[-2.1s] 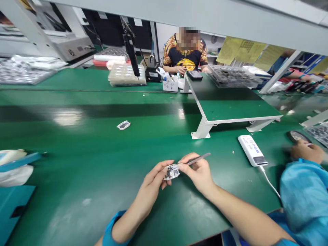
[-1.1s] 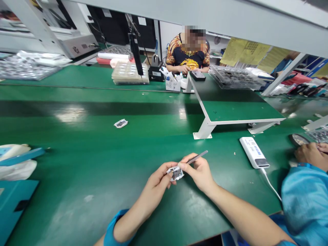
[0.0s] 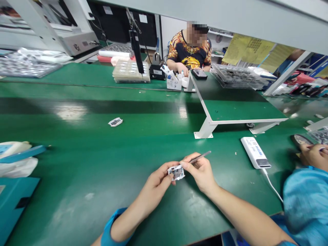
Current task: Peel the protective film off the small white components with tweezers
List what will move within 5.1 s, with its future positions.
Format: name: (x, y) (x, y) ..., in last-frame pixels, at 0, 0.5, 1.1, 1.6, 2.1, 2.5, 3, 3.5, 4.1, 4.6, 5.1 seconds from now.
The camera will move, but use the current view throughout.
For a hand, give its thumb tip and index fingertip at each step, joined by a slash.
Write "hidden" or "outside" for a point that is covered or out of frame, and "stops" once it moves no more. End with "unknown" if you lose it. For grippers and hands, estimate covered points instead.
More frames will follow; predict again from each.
metal tweezers: (195, 159) (196, 160) (195, 161) (198, 160) (195, 163) (198, 177) (195, 166) (193, 164) (193, 163) (193, 166) (194, 167)
left hand: (177, 174)/(180, 166) (176, 174)/(180, 165) (176, 173)/(180, 165) (172, 165)/(178, 165) (175, 165)/(177, 171) (175, 166)/(174, 171) (174, 167)/(175, 173) (176, 167)/(175, 173) (175, 168)/(177, 170) (176, 169)/(178, 171) (177, 171)/(178, 170)
right hand: (181, 163)/(184, 164) (181, 164)/(184, 164) (180, 166)/(183, 165) (183, 163)/(185, 162) (180, 168)/(183, 166) (179, 179)/(180, 178) (181, 169)/(182, 169) (179, 169)/(182, 168) (181, 167)/(182, 166) (179, 169)/(180, 171) (180, 170)/(181, 170)

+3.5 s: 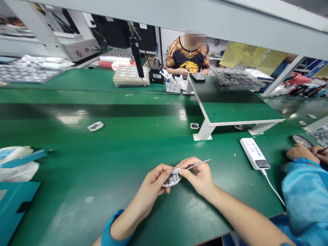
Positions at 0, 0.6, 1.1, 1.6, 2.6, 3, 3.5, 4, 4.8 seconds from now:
metal tweezers: (192, 166) (192, 165) (192, 168) (193, 169) (193, 167) (192, 175) (191, 175) (203, 162) (196, 161)
small white component: (172, 179) (173, 177) (172, 177) (171, 178) (174, 176) (163, 137) (143, 117) stops
small white component: (194, 126) (194, 126) (194, 126) (194, 126) (194, 126) (194, 126) (192, 124) (204, 164) (180, 176)
left hand: (175, 169)/(174, 175) (174, 170)/(176, 172) (175, 171)/(177, 173) (176, 172)/(177, 172) (179, 180)/(175, 174) (163, 140)/(160, 135) (180, 124)/(178, 119) (181, 166)/(176, 156) (180, 182)/(180, 171)
right hand: (178, 171)/(181, 169) (180, 169)/(181, 168) (178, 171)/(179, 172) (179, 172)/(180, 172) (179, 169)/(179, 170) (177, 176)/(180, 175) (179, 176)/(180, 174) (189, 162)/(190, 162) (184, 163)/(185, 162)

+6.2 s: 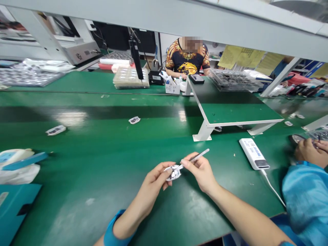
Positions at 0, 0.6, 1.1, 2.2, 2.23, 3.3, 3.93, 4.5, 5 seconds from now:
metal tweezers: (193, 159) (194, 160) (195, 159) (194, 166) (194, 167) (193, 162) (193, 163) (193, 162) (192, 166)
left hand: (173, 168)/(176, 166) (179, 173)/(177, 168) (179, 175)/(178, 167) (176, 168)/(177, 167) (176, 168)/(176, 167) (176, 173)/(180, 169) stops
right hand: (182, 161)/(185, 162) (179, 165)/(184, 163) (182, 163)/(185, 163) (180, 167)/(182, 169) (180, 167)/(181, 169) (180, 165)/(182, 165) (180, 167)/(182, 167) (180, 167)/(182, 166) (179, 171)/(180, 171)

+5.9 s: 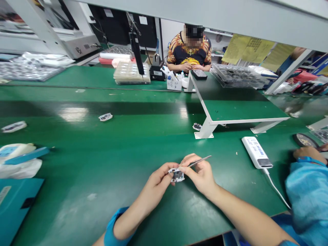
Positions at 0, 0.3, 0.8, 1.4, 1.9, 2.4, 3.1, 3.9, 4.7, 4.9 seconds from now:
metal tweezers: (195, 163) (194, 163) (196, 161) (196, 162) (195, 163) (198, 179) (195, 167) (193, 165) (194, 167) (193, 170)
left hand: (176, 172)/(181, 169) (177, 176)/(181, 168) (176, 168)/(179, 166) (174, 165)/(178, 169) (174, 165)/(177, 172) (174, 166)/(175, 171) (175, 168)/(176, 176) (177, 168)/(175, 176) (178, 171)/(179, 172) (178, 170)/(179, 172)
right hand: (180, 168)/(182, 168) (180, 168)/(182, 169) (182, 166)/(184, 164) (182, 166)/(185, 164) (181, 168)/(184, 166) (178, 180)/(179, 181) (181, 171)/(182, 172) (179, 171)/(181, 171) (179, 170)/(181, 170) (178, 172)/(179, 175)

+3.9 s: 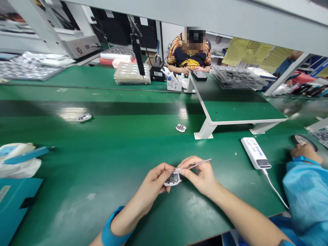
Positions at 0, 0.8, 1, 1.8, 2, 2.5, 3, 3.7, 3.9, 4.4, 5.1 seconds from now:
metal tweezers: (193, 165) (194, 167) (192, 170) (194, 168) (191, 174) (193, 176) (202, 163) (196, 162) (192, 171) (196, 160) (197, 161)
small white component: (173, 179) (174, 176) (174, 177) (171, 166) (161, 142) (140, 126) stops
small white component: (180, 128) (180, 128) (180, 128) (180, 128) (180, 128) (183, 125) (209, 152) (186, 173) (181, 173) (177, 170) (176, 172)
left hand: (177, 168)/(175, 176) (178, 171)/(179, 172) (178, 170)/(179, 172) (178, 170)/(175, 166) (165, 143)/(162, 138) (176, 130)/(172, 126) (179, 149)/(179, 147) (187, 177)/(184, 168) (186, 177)/(184, 167) (176, 166)/(178, 165) (177, 167)/(180, 167)
right hand: (179, 171)/(181, 171) (179, 170)/(181, 170) (178, 172)/(179, 175) (181, 168)/(181, 169) (178, 175)/(179, 176) (179, 177)/(181, 176) (188, 164)/(189, 164) (183, 166)/(184, 165) (178, 174)/(178, 176) (183, 163)/(185, 163) (183, 164)/(184, 164)

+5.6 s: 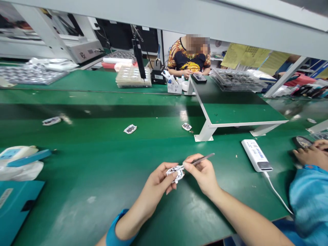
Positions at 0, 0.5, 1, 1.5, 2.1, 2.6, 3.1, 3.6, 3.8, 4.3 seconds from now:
left hand: (181, 171)/(180, 167) (182, 176)/(180, 169) (181, 175)/(179, 168) (178, 167)/(177, 166) (178, 167)/(176, 165) (175, 167)/(178, 167) (177, 170)/(179, 168) (179, 175)/(181, 169) stops

